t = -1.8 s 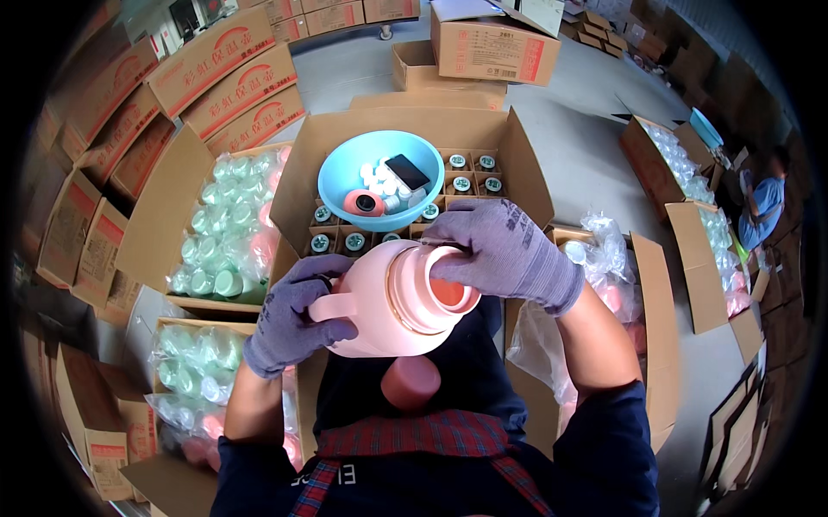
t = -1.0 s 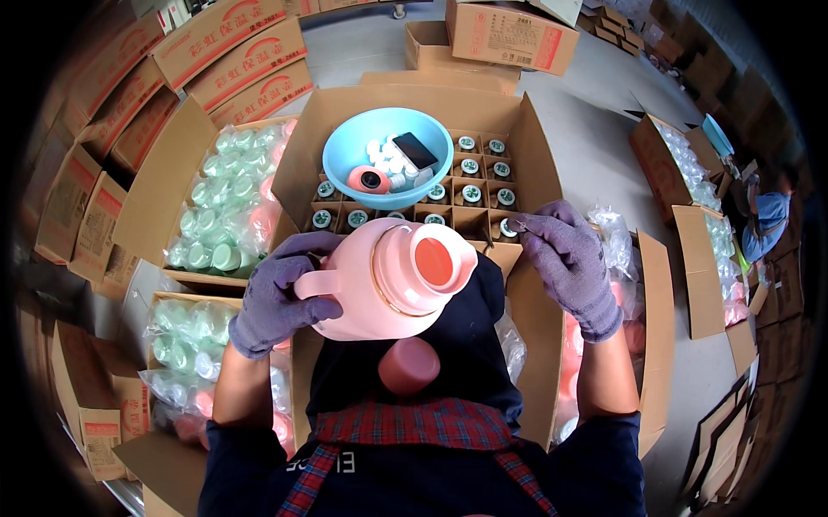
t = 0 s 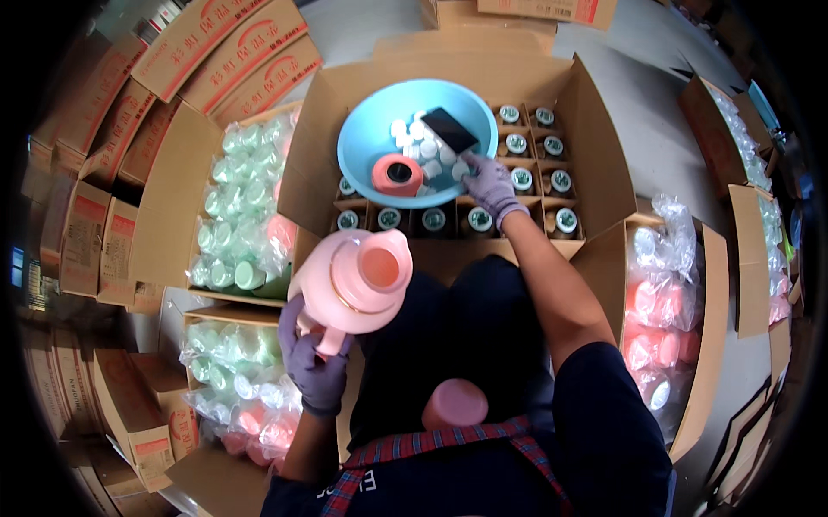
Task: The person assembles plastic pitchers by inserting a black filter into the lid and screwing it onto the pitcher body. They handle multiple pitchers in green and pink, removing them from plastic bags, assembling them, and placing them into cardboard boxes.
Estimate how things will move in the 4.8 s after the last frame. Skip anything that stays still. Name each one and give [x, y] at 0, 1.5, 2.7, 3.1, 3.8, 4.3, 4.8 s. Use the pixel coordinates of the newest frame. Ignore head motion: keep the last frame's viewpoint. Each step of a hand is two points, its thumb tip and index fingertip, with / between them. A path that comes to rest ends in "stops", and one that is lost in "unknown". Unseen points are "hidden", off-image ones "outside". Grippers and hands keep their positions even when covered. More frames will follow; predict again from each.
pink pitcher body: [349, 284] [532, 307] [450, 372] [450, 372] [450, 372] [485, 385] [516, 398]
pink cup lid: [455, 406] [421, 374] [399, 167] [435, 175] stops
silver glass liner: [564, 222] hidden [560, 220] [558, 215] [494, 194] [559, 297] hidden
small metal blade: [455, 160] hidden [441, 189] hidden hidden hidden hidden
left hand: [348, 334]/[327, 338] [402, 398]/[393, 338] [400, 174]/[381, 136] [397, 225]/[386, 181] [458, 199]/[397, 97] [468, 417]/[440, 327] [437, 433]/[419, 361]
right hand: [464, 173]/[463, 160] [644, 291]/[622, 310] [564, 223]/[569, 207] [562, 226]/[568, 201] [567, 239]/[536, 178] [589, 288]/[581, 213] [566, 396]/[560, 361]

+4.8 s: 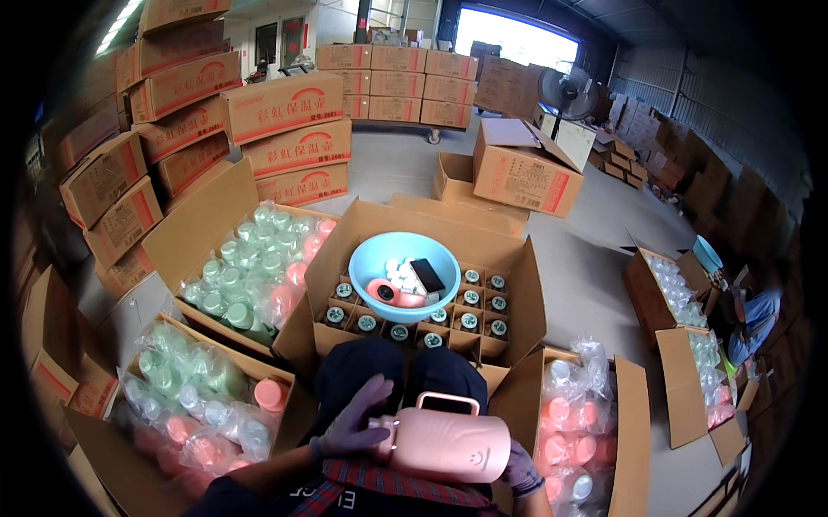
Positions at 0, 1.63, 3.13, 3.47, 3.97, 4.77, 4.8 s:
pink pitcher body: [446, 443] [533, 439] [517, 419] [522, 421] [499, 374] [459, 377] [463, 373]
pink cup lid: [409, 299] [409, 299] hidden [405, 309] [432, 325] [373, 390] [368, 386]
white stopper: hidden [405, 288] [456, 427] [482, 423] hidden hidden hidden
left hand: [387, 439]/[385, 385] [407, 296]/[401, 288] [443, 304]/[438, 265] [405, 305]/[405, 291] [429, 365]/[412, 327] [390, 392]/[384, 367] [393, 398]/[383, 369]
right hand: [488, 451]/[483, 428] [547, 413]/[526, 411] [545, 421]/[552, 419] [537, 431]/[546, 424] [529, 401]/[524, 399] [519, 371]/[515, 369] [521, 364]/[514, 369]

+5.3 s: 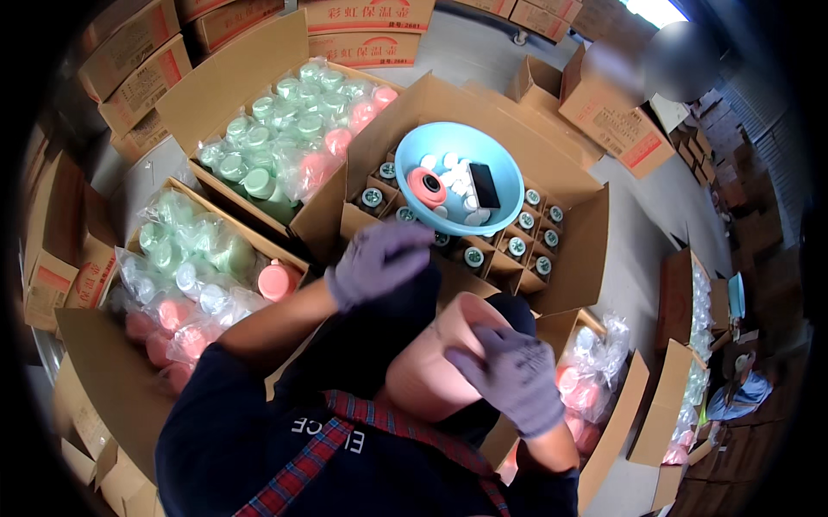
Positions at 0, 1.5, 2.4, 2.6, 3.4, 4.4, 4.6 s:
pink pitcher body: [442, 362] [460, 343] [460, 336] [463, 334] [459, 339] [442, 386] [444, 378]
pink base cap with black center: [428, 186] [460, 302] [454, 313] [454, 317] [463, 322] [431, 395] [437, 389]
two-pronged wrench tool: [516, 294] [516, 294] [516, 294] [516, 294] [516, 294] [516, 294] [514, 314]
left hand: [422, 259]/[428, 239] [450, 305]/[477, 297] [434, 266]/[455, 254] [438, 251]/[458, 239] [450, 274]/[473, 241] [408, 334]/[417, 327] [423, 314]/[428, 324]
right hand: [463, 350]/[486, 329] [524, 326]/[497, 306] [498, 398]/[496, 327] [489, 378]/[505, 303] [519, 314]/[515, 273] [531, 270]/[547, 269] [505, 292]/[513, 297]

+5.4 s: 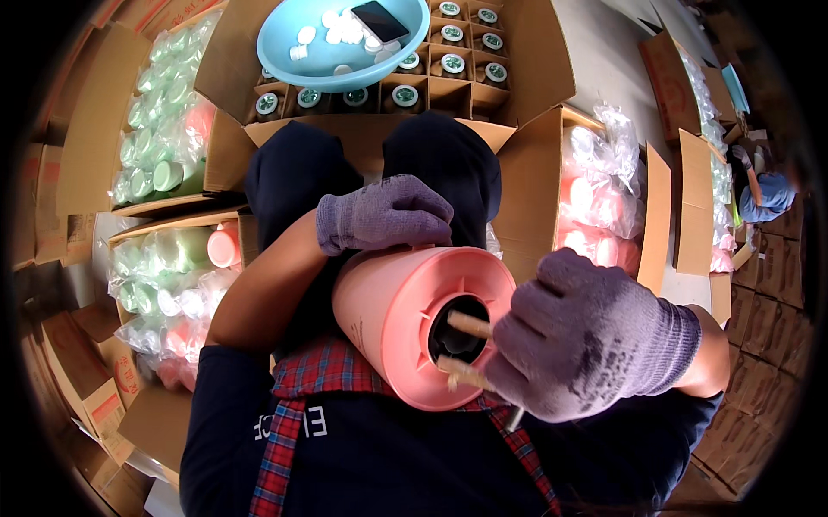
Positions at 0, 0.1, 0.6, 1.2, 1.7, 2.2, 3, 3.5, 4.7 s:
pink pitcher body: [401, 321] [402, 322] [415, 309] [417, 283] [362, 237] [348, 200] [373, 254] [373, 254] [400, 233]
pink cup lid: hidden hidden hidden hidden hidden [417, 305] [381, 161] [381, 161] [405, 141]
pink base cap with black center: [453, 330] [455, 331] [469, 304] [477, 278] [363, 165] [317, 106] hidden hidden hidden
two-pronged wrench tool: [489, 366] [488, 357] [493, 309] [498, 281] [523, 85] [497, 124] stops
clear plastic bag: [492, 244] [492, 244] [492, 244] [492, 244] [492, 244] [492, 244] [437, 44] [390, 49] [394, 225]
left hand: [432, 236]/[447, 230] [431, 239]/[443, 235] [403, 296]/[377, 266] [406, 306]/[363, 258] [283, 217]/[292, 185] [302, 277]/[288, 236] [349, 139]/[298, 38] [376, 108]/[388, 96] [297, 275]/[291, 248]
right hand: [515, 359]/[519, 339] [510, 360]/[509, 340] [478, 306]/[511, 303] [497, 305]/[523, 269] [523, 82]/[536, 71] [482, 211]/[501, 197] [475, 107]/[460, 72] [425, 44]/[415, 55] [460, 314]/[448, 305]

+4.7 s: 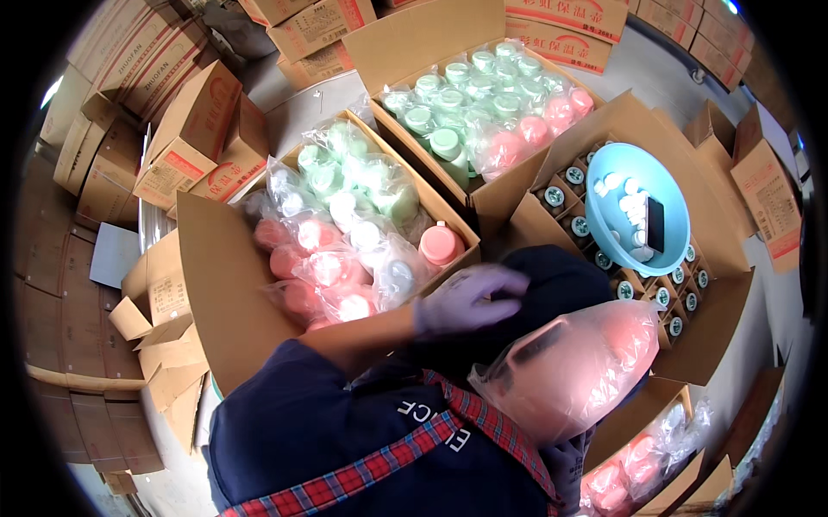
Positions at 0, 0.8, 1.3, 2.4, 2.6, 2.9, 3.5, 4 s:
pink pitcher body: [563, 375] [415, 117] [485, 165] [474, 167] stops
pink cup lid: [627, 332] [410, 89] [496, 147] [469, 168] [469, 168] [469, 168] hidden hidden
clear plastic bag: [569, 368] [407, 109] [485, 156] [473, 166] stops
green pitcher body: [454, 162] [454, 162] [454, 162] [454, 162] [431, 142] [484, 88] [625, 389] [626, 350]
green base cap with black center: hidden hidden hidden hidden hidden [517, 102] [664, 350] [657, 314]
green cup lid: [445, 143] [445, 143] [445, 143] [445, 143] [430, 132] [428, 78] hidden hidden
left hand: [506, 338]/[519, 319] [398, 157]/[400, 146] [449, 183]/[450, 178] [445, 163]/[444, 153] [435, 160]/[438, 150] [426, 112]/[429, 70] [573, 325]/[592, 306] [616, 253]/[617, 233]
right hand: [533, 452]/[534, 440] [584, 423]/[589, 404] [613, 410]/[612, 402] [635, 376]/[629, 373] [631, 382]/[625, 380] [622, 380]/[618, 375] [625, 365]/[654, 345] [647, 358]/[663, 326]

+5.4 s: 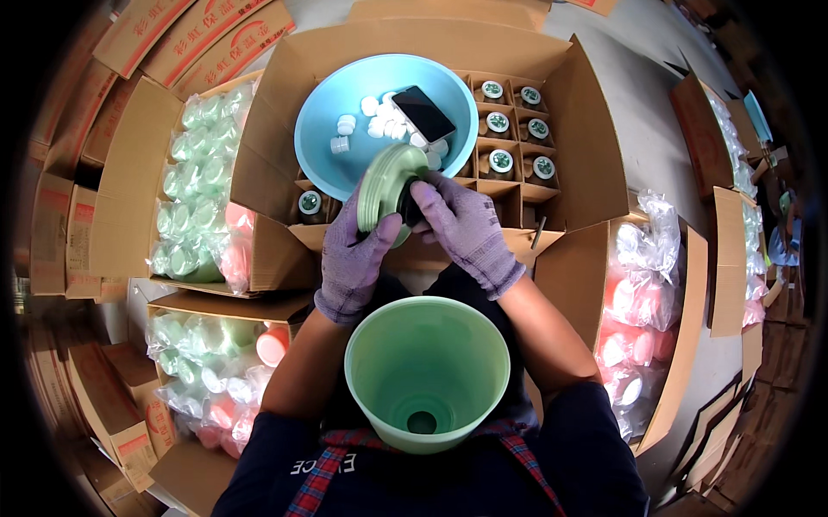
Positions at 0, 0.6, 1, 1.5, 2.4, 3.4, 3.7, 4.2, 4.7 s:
small metal blade: [397, 184] [397, 184] [397, 184] [397, 184] [397, 184] [397, 184] [397, 184] [397, 184] [393, 158]
green pitcher body: [427, 374] [427, 374] [427, 374] [535, 354] [615, 322] [336, 380] [337, 370] [330, 361] [339, 371]
green base cap with black center: [393, 194] [436, 182] [368, 160] [374, 144] stops
green cup lid: hidden hidden hidden [413, 383] [436, 410] [436, 400] stops
left hand: [396, 219]/[382, 176] [431, 225]/[413, 163] [359, 165]/[346, 142] [421, 438]/[376, 339] [433, 440]/[446, 398] [318, 425]/[277, 385] [328, 432]/[290, 387] [320, 425]/[301, 374] [338, 425]/[289, 385]
right hand: [404, 223]/[416, 159] [453, 164]/[416, 186] [495, 316]/[474, 256] [613, 325]/[609, 319] [652, 311]/[638, 277] [493, 207]/[493, 200] [439, 200]/[422, 181] [419, 183]/[413, 181] [405, 169]/[403, 164]

